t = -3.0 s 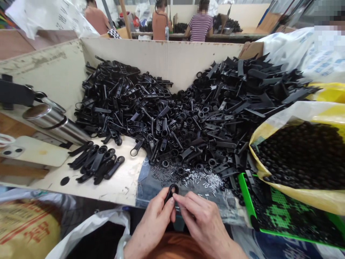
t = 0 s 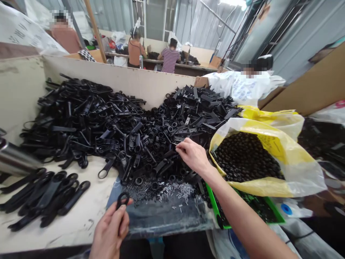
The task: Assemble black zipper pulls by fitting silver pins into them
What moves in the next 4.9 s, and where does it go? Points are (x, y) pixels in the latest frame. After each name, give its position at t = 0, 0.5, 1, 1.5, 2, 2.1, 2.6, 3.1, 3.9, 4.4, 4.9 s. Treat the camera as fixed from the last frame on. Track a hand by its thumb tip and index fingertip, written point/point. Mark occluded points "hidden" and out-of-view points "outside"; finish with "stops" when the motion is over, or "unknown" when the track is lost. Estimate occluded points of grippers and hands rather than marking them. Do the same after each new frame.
black ring-ended zipper pull: (120, 210) (125, 203) (142, 217) (137, 218) (143, 213) (144, 213) (145, 210) (144, 209) (154, 215) (152, 218) (153, 223)
flat black cover strip: hidden hidden (152, 227) (146, 211) (145, 216) (145, 217) (145, 214) (144, 212) (153, 218) (148, 223) (150, 229)
thin metal needle tool: (175, 145) (174, 143) hidden hidden hidden hidden (146, 244) hidden hidden (164, 202) hidden
left hand: (129, 200)/(131, 200) (132, 194)/(133, 188) (149, 212)/(149, 197) (142, 207)/(145, 199) (139, 202)/(152, 197) (140, 203)/(152, 197) (148, 206)/(151, 201) (146, 204)/(150, 198) (149, 217)/(148, 206) (158, 222)/(162, 209) (157, 223)/(163, 215)
right hand: (178, 149)/(176, 149) (176, 149)/(176, 150) (154, 207)/(152, 210) (157, 226)/(147, 218) (154, 234)/(145, 226) (154, 236)/(146, 227) (153, 233)/(145, 225) (153, 230)/(147, 222) (151, 212)/(154, 214) (153, 218)/(151, 217) (152, 219)/(155, 226)

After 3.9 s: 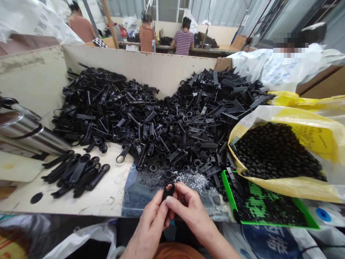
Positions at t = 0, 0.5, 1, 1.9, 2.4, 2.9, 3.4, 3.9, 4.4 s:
black ring-ended zipper pull: (168, 199) (166, 202) (167, 206) (68, 195) (79, 188) (85, 187) stops
flat black cover strip: (167, 202) (163, 207) (164, 211) hidden hidden hidden hidden hidden hidden
black ring-ended zipper pull: hidden hidden hidden hidden hidden (106, 144) (152, 150) (156, 150) (141, 191)
thin metal needle tool: hidden (178, 189) hidden hidden (101, 156) (107, 142) (159, 151) (175, 147) hidden
left hand: (164, 201)/(162, 191) (172, 206)/(175, 195) (171, 208)/(177, 201) (68, 197)/(77, 185) (79, 177)/(72, 165) (87, 175)/(66, 162) (104, 169)/(93, 153) (134, 152)/(140, 142) (148, 182)/(152, 179)
right hand: (166, 196)/(169, 198) (167, 202)/(166, 201) (167, 203)/(169, 209) unknown

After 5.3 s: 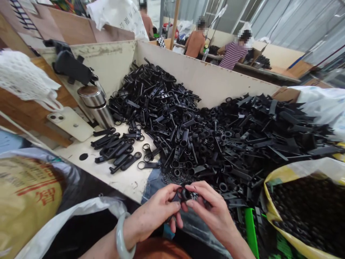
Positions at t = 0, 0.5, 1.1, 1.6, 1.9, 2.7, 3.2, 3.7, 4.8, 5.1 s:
black ring-ended zipper pull: (177, 198) (178, 217) (180, 228) (183, 231) (176, 222) (167, 227) (165, 233) (153, 201) (156, 193) (160, 194)
small round black insert: (190, 195) (185, 213) (186, 225) (189, 227) (184, 222) (174, 212) (174, 220) (158, 194) (160, 187) (164, 189)
thin metal needle tool: hidden hidden hidden (198, 216) hidden hidden hidden (203, 212) (194, 194) (192, 190)
left hand: (186, 206)/(189, 197) (186, 225)/(190, 215) (189, 232)/(192, 232) (187, 235)/(194, 219) (176, 224)/(185, 213) (177, 225)/(172, 210) (175, 224)/(175, 229) (166, 202)/(164, 200) (170, 192)/(164, 199) (176, 194)/(172, 201)
right hand: (189, 200)/(184, 190) (192, 217)/(184, 208) (199, 239)/(187, 223) (193, 231)/(187, 207) (181, 216)/(175, 203) (175, 215)/(167, 203) (177, 223)/(168, 208) (193, 212)/(186, 207) (179, 191)/(176, 195) (182, 197)/(178, 196)

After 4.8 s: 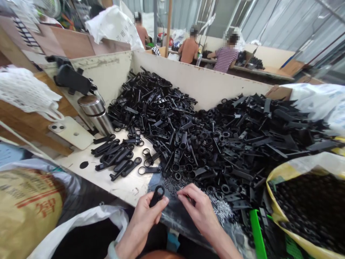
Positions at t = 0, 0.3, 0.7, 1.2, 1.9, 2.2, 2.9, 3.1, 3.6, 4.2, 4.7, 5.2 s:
black ring-ended zipper pull: (156, 197) (161, 198) (163, 205) (164, 206) (167, 204) (169, 206) (173, 210) (173, 209) (175, 210) (173, 210) (173, 210) (171, 208)
small round black insert: (160, 191) (164, 192) (167, 199) (168, 200) hidden hidden hidden hidden hidden hidden hidden hidden
thin metal needle tool: (195, 197) (193, 192) (189, 202) hidden hidden hidden hidden hidden hidden hidden (176, 212) (176, 211)
left hand: (171, 195)/(165, 204) (176, 197)/(173, 205) (178, 204)/(173, 214) (178, 206)/(174, 214) (180, 203)/(169, 208) unknown
right hand: (180, 194)/(177, 198) (183, 200)/(180, 200) (179, 208)/(177, 210) (182, 212)/(178, 190) (183, 208)/(179, 204) (183, 211)/(178, 208) (187, 210)/(185, 212) (184, 212)/(181, 212) (181, 208)/(180, 214) (183, 209)/(176, 215) (182, 214)/(174, 214) (182, 209)/(174, 212)

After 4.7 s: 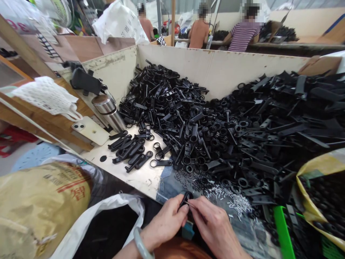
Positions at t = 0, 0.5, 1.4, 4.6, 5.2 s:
black ring-ended zipper pull: (185, 201) (184, 199) (184, 197) (170, 187) (183, 187)
thin metal needle tool: (188, 204) (188, 202) hidden (269, 170) (281, 173)
left hand: (191, 206)/(190, 209) (188, 203)/(185, 196) (187, 198)/(185, 193) (179, 179)/(177, 185) (181, 185)/(188, 177)
right hand: (194, 205)/(186, 205) (194, 201)/(186, 203) (203, 211)/(189, 200) (261, 172)/(254, 170) (266, 174)/(258, 174)

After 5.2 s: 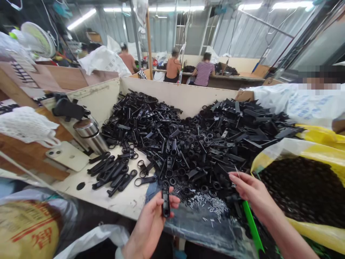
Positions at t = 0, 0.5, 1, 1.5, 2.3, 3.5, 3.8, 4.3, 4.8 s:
black ring-ended zipper pull: (166, 199) (166, 196) (170, 199) (181, 211) (177, 212) (131, 182) stops
flat black cover strip: hidden (173, 205) (172, 202) (181, 215) (171, 218) (130, 185) stops
black ring-ended zipper pull: hidden hidden hidden hidden hidden (143, 170) (162, 180) (172, 201) (165, 213)
thin metal needle tool: (237, 172) (219, 191) (195, 214) (191, 206) (184, 194) hidden hidden (201, 150) hidden
left hand: (164, 198)/(171, 189) (170, 203)/(171, 188) (175, 202)/(174, 193) (182, 216)/(183, 206) (176, 215)/(180, 224) (129, 190)/(128, 182) (140, 189)/(139, 180) (178, 187)/(172, 188) (170, 194)/(174, 196)
right hand: (228, 175)/(225, 176) (179, 209)/(175, 211) (180, 208)/(176, 210) (178, 211)/(177, 206) (174, 207)/(177, 212) (144, 172)/(142, 169) (157, 183)/(156, 176) (201, 156)/(197, 156) (190, 179)/(192, 174)

